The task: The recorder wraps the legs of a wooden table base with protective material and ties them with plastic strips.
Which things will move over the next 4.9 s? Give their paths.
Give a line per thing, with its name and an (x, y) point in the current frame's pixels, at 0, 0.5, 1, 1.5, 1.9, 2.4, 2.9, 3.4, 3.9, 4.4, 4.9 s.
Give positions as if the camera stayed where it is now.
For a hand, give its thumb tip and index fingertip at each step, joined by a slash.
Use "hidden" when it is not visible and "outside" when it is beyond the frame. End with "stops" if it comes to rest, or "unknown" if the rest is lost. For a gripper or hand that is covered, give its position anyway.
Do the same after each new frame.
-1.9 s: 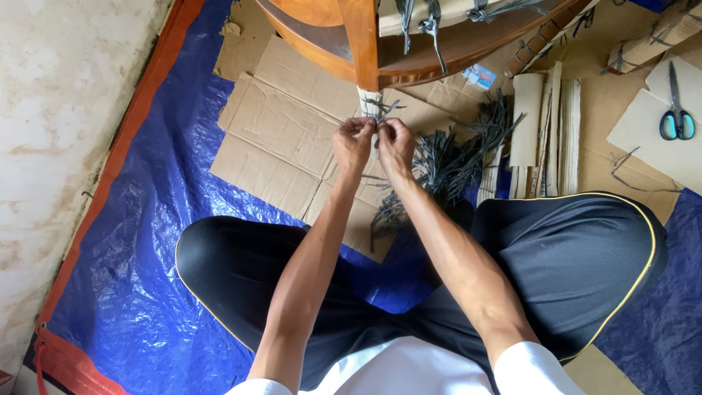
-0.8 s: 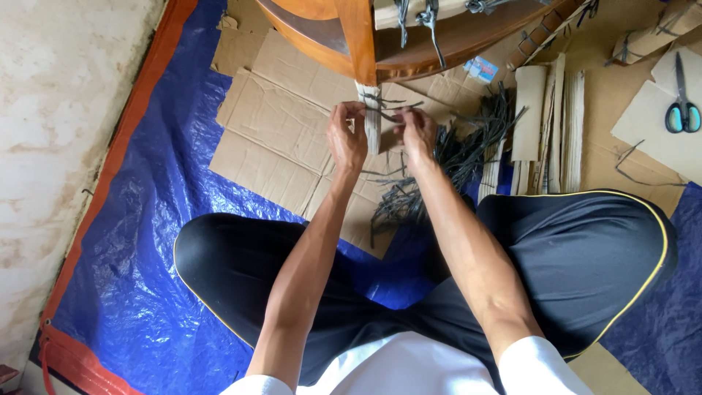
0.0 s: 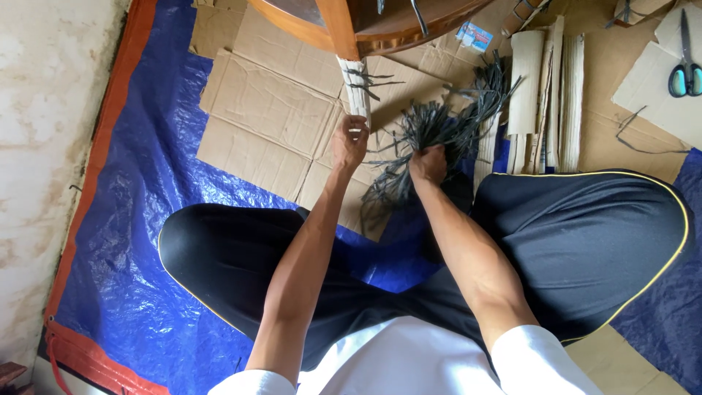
bundle of grey plastic strips: (426, 134) (412, 125) (392, 129) (385, 133) (383, 136) (383, 142) (380, 144) (381, 144) (382, 143) (383, 139) (390, 136)
single grey plastic strip: hidden hidden hidden hidden hidden hidden hidden hidden hidden (357, 115) (347, 104)
left hand: (366, 129)/(363, 120) (370, 128)/(369, 121) (375, 117)/(368, 116) (366, 118)/(361, 121) (361, 119)/(357, 123) (367, 123)/(361, 122) (352, 110)/(348, 112) (357, 118)/(354, 121) (352, 112)/(353, 116) (352, 108)/(351, 110) (328, 91)/(331, 92)
right hand: (413, 147)/(432, 150) (404, 147)/(415, 145) (386, 146)/(397, 143) (382, 150)/(391, 148) (382, 152)/(389, 149) (381, 161)/(390, 151) (381, 162)/(391, 152) (382, 164)/(391, 153) (382, 162)/(392, 153) (383, 159)/(393, 152) (391, 153)/(404, 141)

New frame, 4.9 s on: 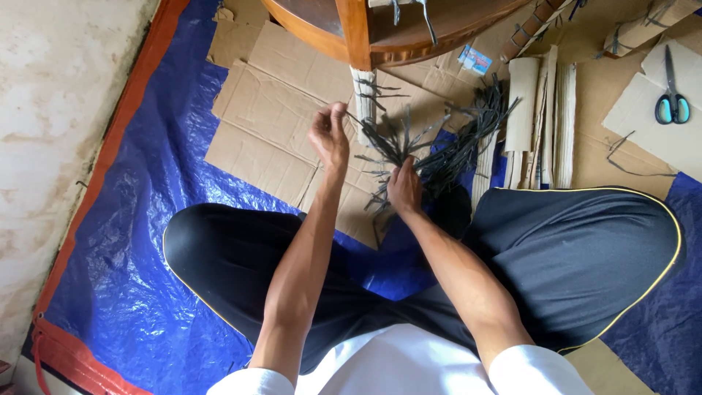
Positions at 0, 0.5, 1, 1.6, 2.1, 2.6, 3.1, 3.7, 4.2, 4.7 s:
bundle of grey plastic strips: (395, 150) (442, 157) (451, 150) stops
single grey plastic strip: (354, 117) (323, 110) (356, 140) (383, 116) (356, 100) (365, 115) (362, 130) (382, 116) (346, 97) (352, 124)
left hand: (337, 105)/(340, 105) (288, 98)/(294, 102) (344, 124)/(346, 126) (357, 95)/(357, 92) (352, 94)/(361, 100) (358, 112)/(360, 109) (354, 118)/(355, 116) (359, 106)/(362, 105) (360, 105)/(368, 107) (357, 117)/(358, 113)
right hand: (395, 167)/(408, 155) (437, 163)/(460, 162) (365, 154)/(361, 155) (397, 117)/(392, 114) (390, 115)/(386, 106) (383, 130)/(382, 130) (388, 133)/(387, 131) (393, 115)/(389, 111) (391, 128)/(391, 122) (390, 130)/(391, 130)

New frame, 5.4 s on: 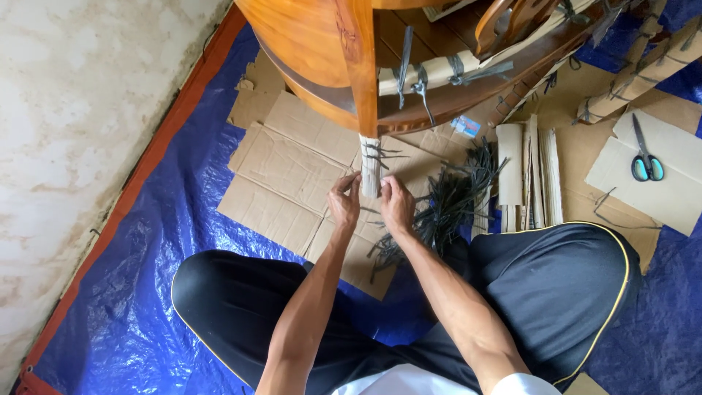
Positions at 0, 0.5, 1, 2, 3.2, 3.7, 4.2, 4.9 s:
left hand: (359, 176)/(357, 172) (363, 176)/(361, 173) (360, 188)/(358, 185) (366, 194)/(364, 190) (362, 184)/(366, 173) (367, 181)/(364, 180) (369, 179)/(370, 183) (344, 171)/(345, 173)
right hand: (385, 182)/(384, 181) (383, 181)/(381, 175) (377, 191)/(374, 182) (369, 183)/(369, 177) (371, 184)/(368, 181) (375, 187)/(372, 181) (376, 188)/(378, 183) (398, 173)/(398, 172)

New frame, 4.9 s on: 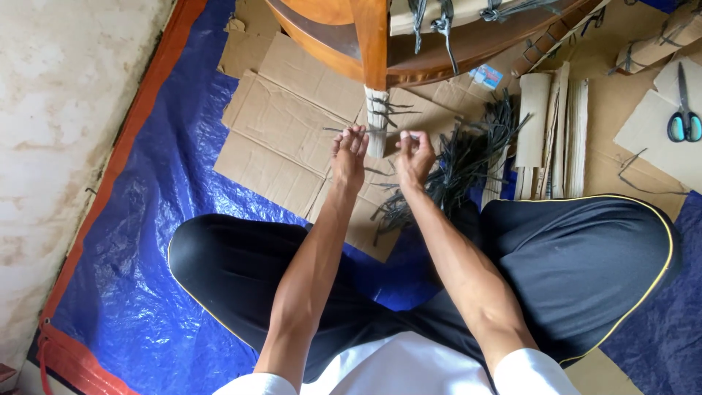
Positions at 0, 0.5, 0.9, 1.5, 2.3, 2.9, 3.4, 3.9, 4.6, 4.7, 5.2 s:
left hand: (346, 131)/(347, 133) (342, 128)/(338, 132) (340, 128)/(338, 131) (340, 129)/(339, 130) (340, 129)/(339, 131) (366, 131)/(362, 129) (370, 132)/(374, 134) (375, 135)/(374, 133) (374, 136)/(378, 137) (373, 136)/(377, 138) (368, 134)/(372, 134)
right hand: (405, 133)/(404, 132) (416, 128)/(418, 133) (392, 137)/(407, 122) (390, 136)/(408, 129) (380, 136)/(388, 133) (384, 132)/(385, 136) (379, 139)/(376, 144) (382, 138)/(381, 140) (383, 132)/(386, 129) (384, 133)/(385, 129) (380, 139)/(382, 135)

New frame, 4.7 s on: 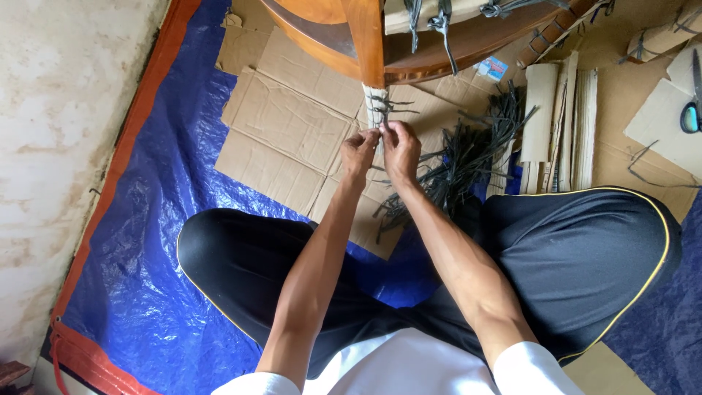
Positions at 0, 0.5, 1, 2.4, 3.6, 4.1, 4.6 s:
bundle of grey plastic strips: (461, 159) (461, 159) (461, 159) (459, 161) (694, 122) (687, 105) (631, 76)
bundle of grey plastic strips: (501, 121) (501, 121) (501, 121) (501, 121) (487, 158) (492, 153) (499, 154)
single grey plastic strip: (381, 128) (377, 130) (379, 129) (393, 118) stops
left hand: (373, 132)/(378, 134) (368, 130)/(372, 130) (374, 133)/(373, 134) (393, 198)/(395, 177) (456, 190)/(425, 155) (463, 195)/(447, 166) (515, 133)/(506, 123)
right hand: (384, 129)/(385, 125) (380, 135)/(382, 131) (383, 131)/(384, 135) (435, 167)/(463, 165) (696, 93)/(698, 92) (679, 116)/(699, 100) (603, 98)/(626, 85)

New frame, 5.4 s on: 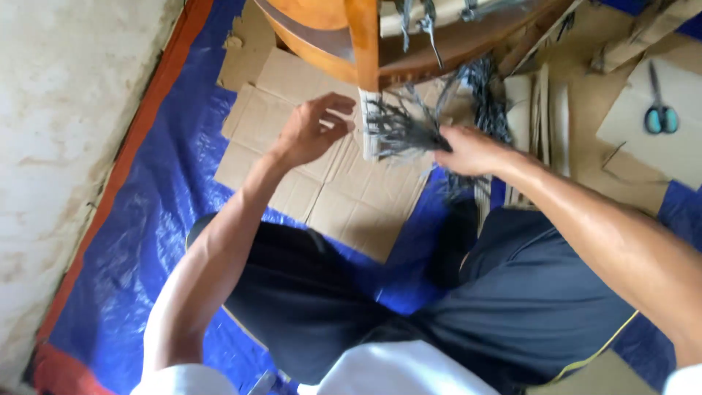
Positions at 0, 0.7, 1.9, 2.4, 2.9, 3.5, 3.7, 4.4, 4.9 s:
bundle of grey plastic strips: (422, 135) (385, 176) (382, 168) (381, 160) (382, 152) (386, 150) stops
left hand: (349, 131)/(351, 111) (357, 139)/(363, 122) (345, 133)/(347, 137) (338, 128)/(338, 133) (330, 123)/(334, 128) (347, 139)/(343, 108) (344, 129)/(346, 116) (345, 116)/(345, 101) (375, 150)/(373, 139)
right hand: (429, 166)/(437, 154) (402, 186)/(405, 173) (401, 178)/(403, 164) (402, 169)/(408, 162) (405, 164)/(414, 160) stops

